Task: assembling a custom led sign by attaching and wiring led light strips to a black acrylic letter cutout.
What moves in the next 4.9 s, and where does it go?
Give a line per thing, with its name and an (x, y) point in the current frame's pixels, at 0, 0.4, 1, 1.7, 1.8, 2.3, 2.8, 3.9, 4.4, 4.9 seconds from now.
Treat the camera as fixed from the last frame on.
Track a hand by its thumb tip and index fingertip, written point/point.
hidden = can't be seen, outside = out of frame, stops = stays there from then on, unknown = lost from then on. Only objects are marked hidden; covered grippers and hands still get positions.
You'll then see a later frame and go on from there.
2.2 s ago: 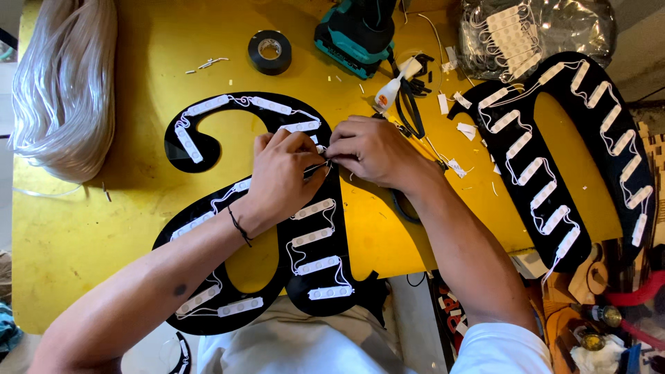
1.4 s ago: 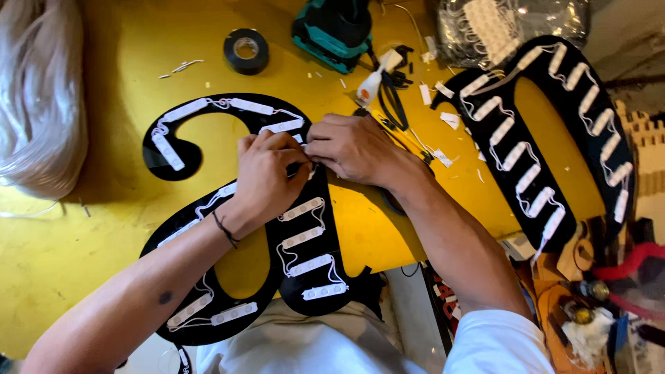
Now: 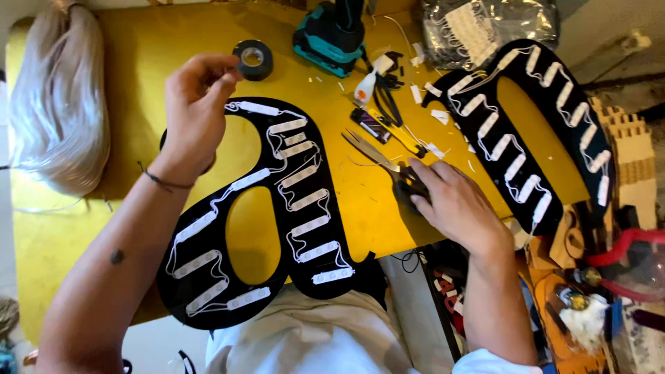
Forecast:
black electrical tape roll: (253, 59) (255, 62) (329, 120) (347, 160) (345, 164) (332, 190) (318, 160) (313, 171) (317, 179) (314, 196)
black-handled scissors: (396, 171) (444, 196) (480, 153) (437, 137) (435, 136) (498, 157) (423, 201) (403, 201) (407, 202) (402, 215)
left hand: (233, 77)/(238, 62) (251, 84)/(261, 63) (322, 149)/(325, 133) (345, 187)/(344, 169) (342, 190)/(340, 166) (355, 187)/(357, 189) (327, 158)/(337, 163) (351, 175)/(341, 187) (360, 191)/(343, 183) (339, 207)/(339, 206)
right hand: (412, 199)/(411, 158) (431, 241)/(445, 180) (398, 190)/(421, 158) (367, 168)/(395, 139) (366, 167)/(393, 140) (394, 191)/(422, 163) (376, 260)/(388, 193) (392, 220)/(383, 191) (401, 225)/(392, 194) (391, 244)/(387, 212)

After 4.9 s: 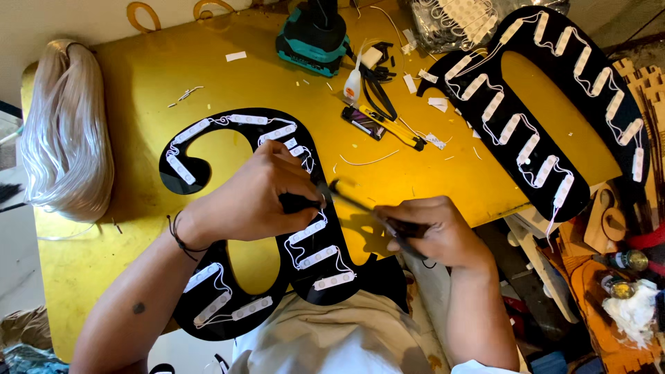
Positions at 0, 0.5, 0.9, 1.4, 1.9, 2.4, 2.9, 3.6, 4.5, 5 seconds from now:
black electrical tape roll: (297, 202) (282, 118) (282, 109) stops
black-handled scissors: (378, 216) (392, 194) (365, 195) (355, 193) (362, 196) (414, 151) (408, 142) stops
short strip of black tape: (334, 186) (353, 158) (323, 170) (300, 173) (288, 153) (285, 152) (292, 150) (309, 142) (307, 154) (307, 161)
left hand: (318, 212)/(318, 211) (303, 120)/(294, 72) (322, 178)/(322, 162) (308, 191)/(302, 172) (290, 146)/(290, 149) (279, 163)/(286, 147) (287, 166)/(294, 141) (307, 164)/(302, 166) (304, 170)/(302, 168) (303, 169)/(299, 169)
right hand: (384, 244)/(375, 212) (399, 224)/(393, 181) (393, 217)/(373, 190) (387, 218)/(367, 189) (390, 226)/(376, 196) (439, 186)/(441, 154) (293, 153)/(300, 150) (316, 145)/(304, 134) (315, 150)/(306, 151) (310, 156)/(305, 158)

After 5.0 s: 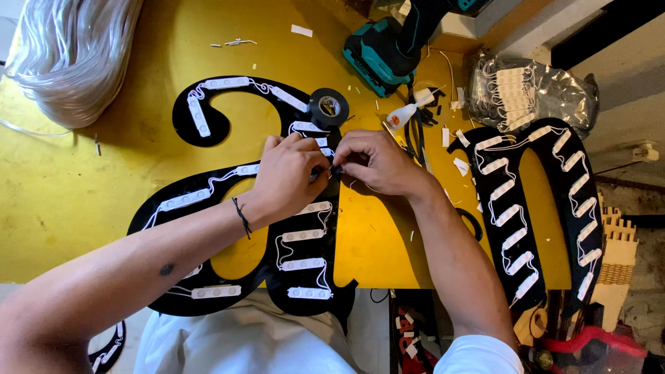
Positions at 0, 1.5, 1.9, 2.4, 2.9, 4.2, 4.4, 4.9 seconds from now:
left hand: (328, 175)/(322, 173) (328, 174)/(328, 172) (331, 174)/(330, 174) (330, 174)/(327, 174) (330, 175)/(326, 174) (331, 174)/(325, 176) (330, 175)/(325, 175) (328, 173)/(333, 165)
right hand: (342, 168)/(339, 167) (348, 179)/(350, 168) (351, 175)/(349, 166) (344, 172)/(345, 167) (341, 170)/(339, 165) (341, 163)/(341, 137) stops

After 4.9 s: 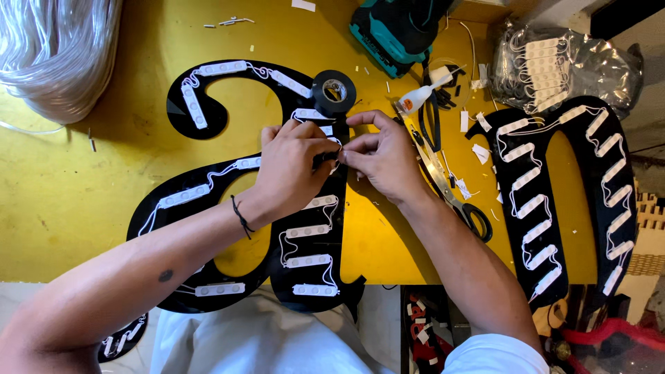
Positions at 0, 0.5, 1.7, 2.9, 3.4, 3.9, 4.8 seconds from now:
left hand: (332, 163)/(338, 154) (331, 167)/(341, 153) (334, 162)/(330, 163) stops
right hand: (341, 158)/(345, 123) (342, 155)/(347, 120) (344, 153)/(341, 136) (347, 154)/(335, 152) (343, 151)/(339, 153) (343, 150)/(351, 147) (341, 151)/(343, 154)

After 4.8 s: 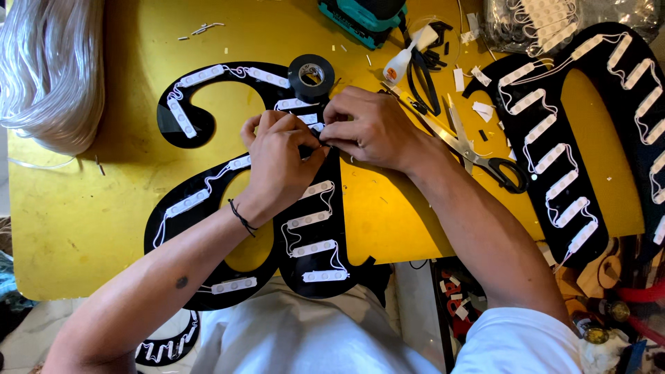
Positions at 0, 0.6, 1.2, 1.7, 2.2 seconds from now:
short strip of black tape: (318, 136) (332, 137) (329, 135) (329, 137) (323, 136)
right hand: (325, 135)/(326, 137) (340, 134)/(343, 131) (338, 137)/(341, 140) (339, 138)/(342, 146) (334, 135)/(329, 138)

